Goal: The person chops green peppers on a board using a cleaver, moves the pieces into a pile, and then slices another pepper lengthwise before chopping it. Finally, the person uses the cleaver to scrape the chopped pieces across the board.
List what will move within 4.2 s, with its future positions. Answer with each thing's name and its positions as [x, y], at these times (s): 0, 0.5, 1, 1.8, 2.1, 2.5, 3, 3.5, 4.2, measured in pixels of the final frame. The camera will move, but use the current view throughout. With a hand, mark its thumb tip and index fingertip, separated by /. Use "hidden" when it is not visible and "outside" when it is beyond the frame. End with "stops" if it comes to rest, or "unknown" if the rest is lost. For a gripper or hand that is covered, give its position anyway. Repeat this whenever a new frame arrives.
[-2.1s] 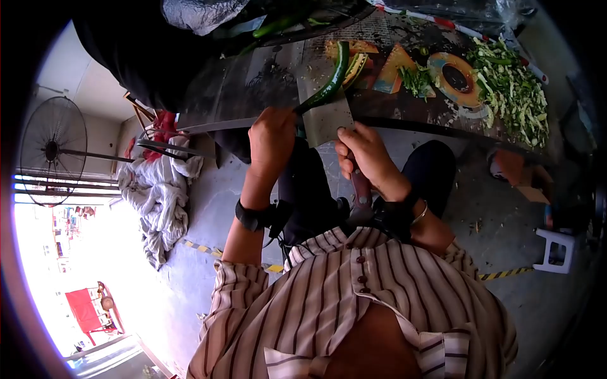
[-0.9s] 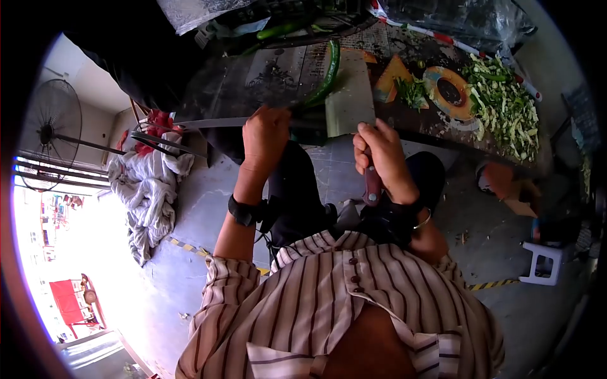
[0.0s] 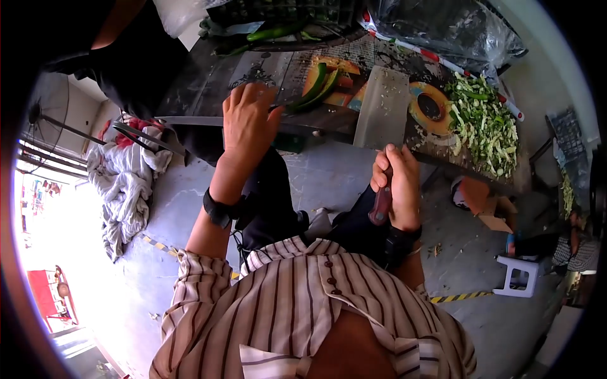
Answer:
cleaver with reddish handle: [382, 117] [373, 123] [344, 127] [310, 135] [311, 138] [326, 119] [374, 126] [378, 134] [378, 134]
green pepper half with long stem: [312, 92] [316, 81] [311, 75] [265, 65] [225, 60] [282, 52] [283, 76] stops
left hand: [277, 108]/[276, 90] [313, 95]/[308, 89] [305, 91]/[303, 88] [262, 72]/[271, 66] [218, 62]/[231, 54] [276, 65]/[273, 51] [320, 104]/[317, 85] [319, 100]/[324, 87] [311, 97]/[312, 87]
right hand: [391, 145]/[390, 156] [382, 151]/[380, 163] [356, 153]/[357, 165] [325, 158]/[333, 169] [326, 158]/[332, 169] [343, 145]/[345, 155] [388, 154]/[388, 168] [390, 161]/[389, 172] [389, 162]/[389, 172]

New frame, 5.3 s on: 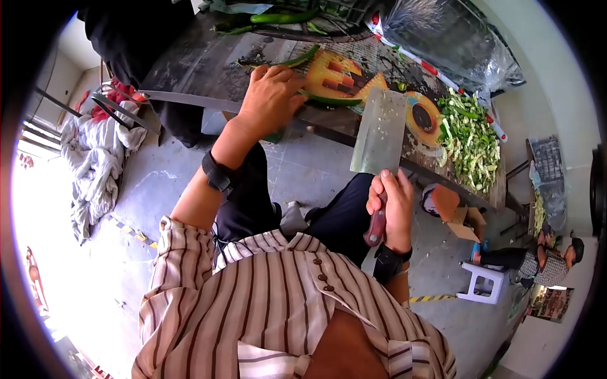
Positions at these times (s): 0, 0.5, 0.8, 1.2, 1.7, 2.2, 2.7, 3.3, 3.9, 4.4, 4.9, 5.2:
cleaver with reddish handle: [379, 140] [427, 161] [469, 173] [455, 137] [458, 127] [463, 136] [473, 143] [468, 150] [475, 162] [461, 134] [457, 133] [452, 126]
green pepper half with long stem: [293, 62] [293, 62] [293, 62] [293, 62] [293, 62] [293, 62] [293, 62] [289, 35] [435, 141] [430, 140] [428, 140] [422, 142]
green pepper half: [324, 99] [368, 82] [426, 145] [419, 145] [423, 145] [422, 149] [343, 57] stops
left hand: [299, 95]/[305, 82] [336, 97]/[346, 89] [399, 142]/[405, 136] [406, 145]/[412, 138] [408, 146]/[416, 139] [406, 147]/[414, 142] [328, 62]/[335, 42] [271, 46]/[272, 40] [420, 141]/[430, 131] [420, 142]/[430, 133] [412, 144]/[424, 134] [412, 146]/[419, 137]
right hand: [386, 170]/[383, 180] [424, 191]/[419, 200] [459, 196]/[454, 202] [440, 163]/[439, 166] [448, 149]/[447, 154] [453, 158]/[450, 160] [463, 168]/[459, 174] [457, 176]/[454, 180] [465, 186]/[461, 189] [452, 156]/[449, 163] [450, 154]/[447, 159] [447, 147]/[444, 153]

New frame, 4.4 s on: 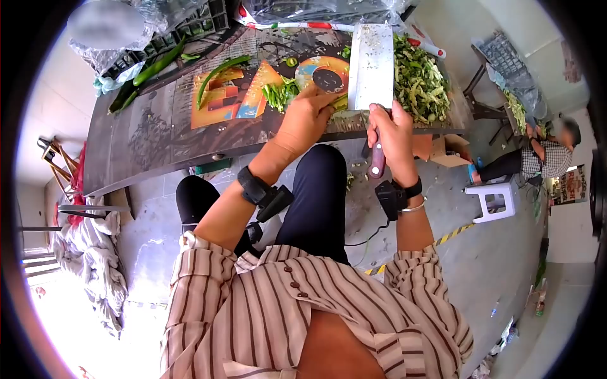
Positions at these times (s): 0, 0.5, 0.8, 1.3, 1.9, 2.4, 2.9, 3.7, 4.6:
cleaver with reddish handle: [372, 76] [367, 77] [359, 73] [347, 74] [388, 66] [371, 71] [369, 73] [390, 71] [393, 71]
green pepper half with long stem: [340, 101] [339, 102] [334, 108] [336, 113] [345, 104] stops
left hand: [331, 109]/[337, 94] [325, 116]/[332, 98] [325, 118]/[328, 104] [325, 122]/[328, 105] [324, 121]/[327, 108] stops
right hand: [373, 106]/[373, 114] [370, 104]/[371, 111] [363, 99]/[365, 105] [351, 104]/[354, 110] [388, 90]/[388, 93] [371, 98]/[374, 104] [369, 99]/[371, 105] [388, 97]/[390, 101] [391, 93]/[393, 98]

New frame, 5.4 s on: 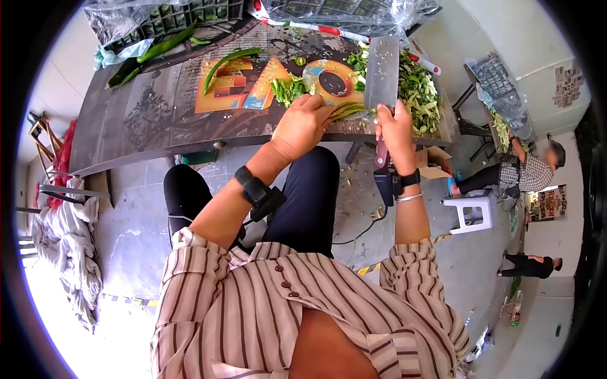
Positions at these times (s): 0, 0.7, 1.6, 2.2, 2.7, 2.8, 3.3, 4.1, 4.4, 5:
cleaver with reddish handle: [382, 81] [401, 84] [415, 133] [380, 126] [378, 131] [377, 132] [361, 131] [338, 126] [336, 127] [332, 130]
green pepper half with long stem: [346, 109] [349, 108] [333, 87] [202, 110] [174, 85] [171, 90] [160, 95] stops
green pepper half: [223, 62] [223, 62] [223, 62] [223, 62] [223, 62] [223, 62] [223, 62] [212, 96] [228, 94] [236, 98]
left hand: [328, 124]/[334, 110] [328, 123]/[335, 109] [301, 101]/[310, 75] [165, 116]/[170, 110] [143, 94]/[148, 89] [143, 94]/[145, 92] [218, 67]/[216, 53] [194, 113]/[199, 93] [218, 101]/[224, 88] [228, 108]/[231, 91]
right hand: [379, 104]/[380, 110] [392, 103]/[395, 109] [404, 159]/[401, 161] [374, 156]/[374, 165] [372, 162]/[372, 168] [371, 163]/[370, 170] [356, 166]/[355, 171] [340, 162]/[341, 169] stops

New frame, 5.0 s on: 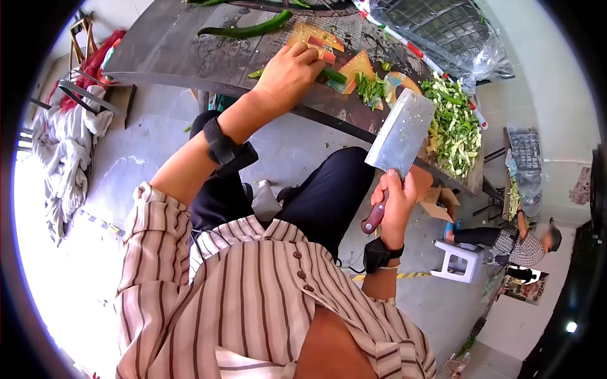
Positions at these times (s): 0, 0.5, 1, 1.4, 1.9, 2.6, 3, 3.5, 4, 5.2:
cleaver with reddish handle: [398, 141] [401, 133] [368, 76] [352, 71] [350, 74] [347, 66] [347, 65] [350, 64] [344, 59] [340, 63]
green pepper half: [322, 71] [322, 84] [326, 86] [327, 85] [327, 87] [322, 85] [326, 82] [326, 85] stops
left hand: [313, 77]/[322, 63] [311, 89]/[330, 75] [319, 93]/[328, 85] [320, 93]/[330, 85] [318, 97]/[329, 87] [314, 79]/[325, 69] [317, 80]/[327, 69] [313, 86]/[322, 80] stops
right hand: [392, 170]/[390, 178] [396, 165]/[395, 174] [383, 119]/[393, 77] [375, 108]/[372, 64] [373, 106]/[368, 66] [364, 97]/[361, 55] [367, 101]/[365, 57] [365, 97]/[366, 55] [361, 85]/[359, 48] [361, 91]/[358, 54]

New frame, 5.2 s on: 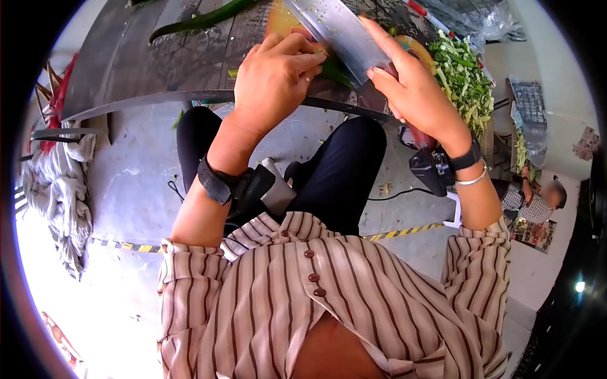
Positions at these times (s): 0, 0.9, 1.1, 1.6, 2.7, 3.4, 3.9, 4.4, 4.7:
cleaver with reddish handle: [343, 40] [363, 62] [357, 59] [362, 59] [351, 40] [357, 60] [342, 40] [391, 33] [406, 32]
left hand: [316, 68]/[321, 59] [323, 64]/[335, 51] [316, 67]/[323, 56] [317, 67]/[325, 56] [315, 68]/[323, 56] [311, 67]/[320, 55] [313, 64]/[320, 55] [314, 65]/[325, 52] [311, 67]/[310, 58]
right hand: [375, 74]/[365, 26] [387, 83]/[379, 34] [386, 90]/[376, 38] [390, 100]/[382, 46] [381, 77]/[371, 24] [387, 95]/[379, 41] [368, 72]/[361, 19] [407, 63]/[412, 24] [421, 62]/[417, 34]

